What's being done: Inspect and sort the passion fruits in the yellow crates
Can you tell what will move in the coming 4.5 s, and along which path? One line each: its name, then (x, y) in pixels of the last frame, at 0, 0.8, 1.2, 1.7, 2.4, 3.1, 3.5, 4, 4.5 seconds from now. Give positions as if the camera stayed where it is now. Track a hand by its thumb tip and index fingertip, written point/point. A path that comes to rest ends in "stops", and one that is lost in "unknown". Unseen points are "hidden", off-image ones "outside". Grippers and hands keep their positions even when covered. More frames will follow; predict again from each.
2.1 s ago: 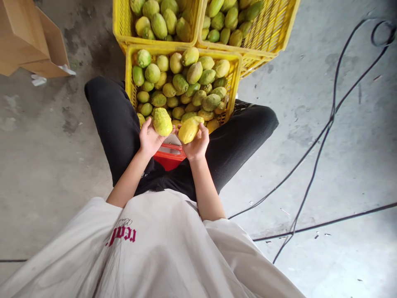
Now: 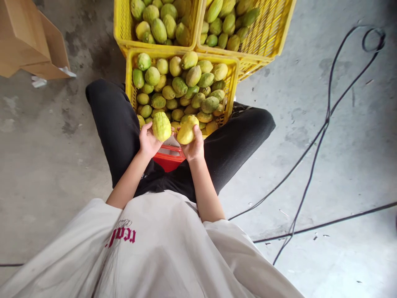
left hand: (153, 116)/(164, 112) (151, 116)/(164, 115) (155, 118)/(165, 114) (153, 116)/(163, 111) (153, 119)/(161, 109) (155, 116)/(162, 113) (152, 120)/(161, 110) (160, 120)/(157, 110) (160, 123)/(160, 114)
right hand: (193, 119)/(188, 122) (196, 120)/(190, 120) (196, 117)/(190, 120) (199, 120)/(191, 119) (195, 119)/(189, 122) (194, 121)/(192, 119) (199, 120)/(192, 119) (198, 125)/(198, 119) (194, 122)/(195, 118)

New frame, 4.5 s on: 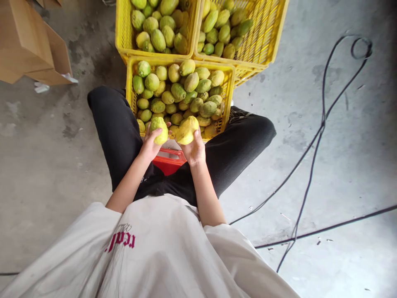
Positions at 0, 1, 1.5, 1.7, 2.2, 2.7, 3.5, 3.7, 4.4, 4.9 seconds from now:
right hand: (193, 126)/(194, 122) (197, 126)/(193, 127) (198, 130)/(197, 125) (197, 125)/(196, 122) (200, 129)/(193, 121) (199, 126)/(195, 120) (197, 127)/(189, 121) (194, 129)/(191, 122) (198, 125)/(189, 121) (193, 126)/(191, 125)

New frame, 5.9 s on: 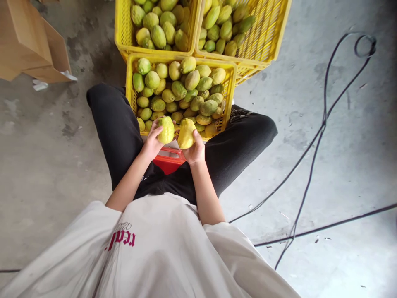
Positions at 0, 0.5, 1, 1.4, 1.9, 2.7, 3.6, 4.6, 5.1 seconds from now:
bumpy yellow-green fruit: (165, 130) (164, 130) (158, 134) (159, 135) (159, 134) outside stops
elongated yellow fruit: (186, 134) (181, 134) (179, 138) (222, 6) (217, 18) stops
large smooth green-yellow fruit: (178, 89) (178, 89) (178, 89) (178, 89) (178, 89) (178, 89) (178, 89) (190, 92) (190, 61)
left hand: (162, 126)/(165, 115) (164, 125)/(163, 121) (154, 126)/(154, 127) (155, 129)/(155, 129) (157, 123)/(157, 123) (159, 55)/(160, 52) (180, 98)/(181, 85) (184, 103)/(189, 84) (194, 45)/(197, 68)
right hand: (193, 125)/(187, 125) (184, 128)/(186, 123) (172, 134)/(175, 126) (233, 61)/(239, 51) (205, 81)/(209, 94) (221, 81)/(222, 83) (236, 70)/(240, 74) (216, 74)/(222, 77) (188, 123)/(184, 117)

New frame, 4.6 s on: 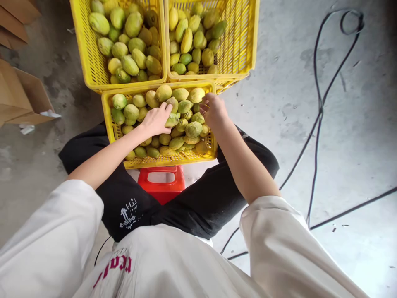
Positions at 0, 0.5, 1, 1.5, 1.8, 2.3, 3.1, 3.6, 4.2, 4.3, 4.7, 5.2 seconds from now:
large smooth green-yellow fruit: (171, 119) (161, 98) (158, 103) (148, 104) (145, 112) (149, 124) (155, 124) (159, 126) (156, 125) (159, 126) (157, 125) (157, 123)
large wrinkled yellow-green fruit: (177, 143) (174, 145) (175, 145) (163, 125) (174, 113) (180, 120) (184, 127) (187, 128) (185, 124) (186, 130) (186, 128) (189, 125)
left hand: (167, 130)/(169, 110) (162, 84)/(172, 99) (177, 73)/(178, 104) (151, 68)/(166, 98) (139, 80)/(162, 102) (171, 104)/(169, 114) (145, 103)/(166, 107) (148, 109)/(165, 106) (149, 108)/(165, 103) (149, 110)/(167, 105) (147, 105)/(164, 106) (145, 110)/(159, 104)
right hand: (194, 96)/(201, 98) (176, 145)/(172, 138) (179, 146)/(171, 142) (160, 133)/(164, 118) (181, 107)/(184, 105) (184, 115)/(170, 114) (197, 108)/(177, 112) (190, 109)/(179, 122) (190, 115)/(183, 115) (189, 116)/(184, 117) (192, 110)/(180, 115) (190, 111)/(183, 115)

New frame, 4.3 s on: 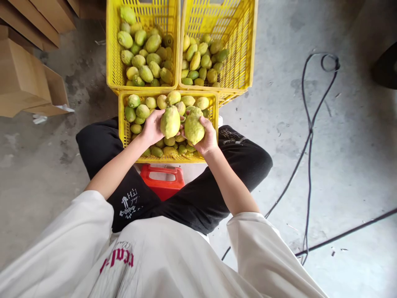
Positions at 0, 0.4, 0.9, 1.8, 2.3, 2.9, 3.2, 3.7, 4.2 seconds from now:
left hand: (163, 107)/(179, 105) (161, 103)/(176, 106) (159, 107)/(172, 102) (161, 102)/(171, 104) (162, 107)/(173, 104) (169, 107)/(175, 99) (173, 108)/(179, 104) (172, 105)/(179, 108) (162, 110)/(175, 106)
right hand: (197, 115)/(193, 116) (201, 109)/(189, 114) (198, 111)/(191, 115) (200, 113)/(191, 114) (202, 113)/(189, 112) (203, 111)/(188, 116) (201, 110)/(189, 117) (204, 105)/(189, 115) (205, 110)/(189, 113)

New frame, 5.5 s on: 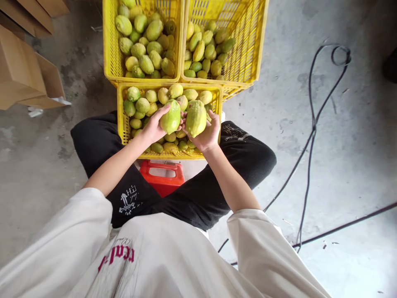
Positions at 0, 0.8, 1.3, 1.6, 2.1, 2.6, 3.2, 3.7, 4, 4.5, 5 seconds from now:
left hand: (170, 96)/(181, 101) (169, 101)/(180, 97) (160, 101)/(179, 97) (161, 98)/(177, 97) (166, 94)/(174, 98) (167, 99)/(170, 97) (173, 98)/(178, 94) (167, 98)/(171, 94) (171, 98)/(173, 91) (177, 100)/(171, 86) (176, 103)/(178, 92)
right hand: (210, 101)/(191, 108) (200, 102)/(191, 113) (204, 107)/(193, 109) (200, 107)/(192, 109) (198, 117)/(191, 109) (191, 112)/(192, 111) (197, 119)/(191, 109) (197, 108)/(194, 115) (197, 111)/(193, 111) (194, 111)/(192, 113) (198, 108)/(190, 107)

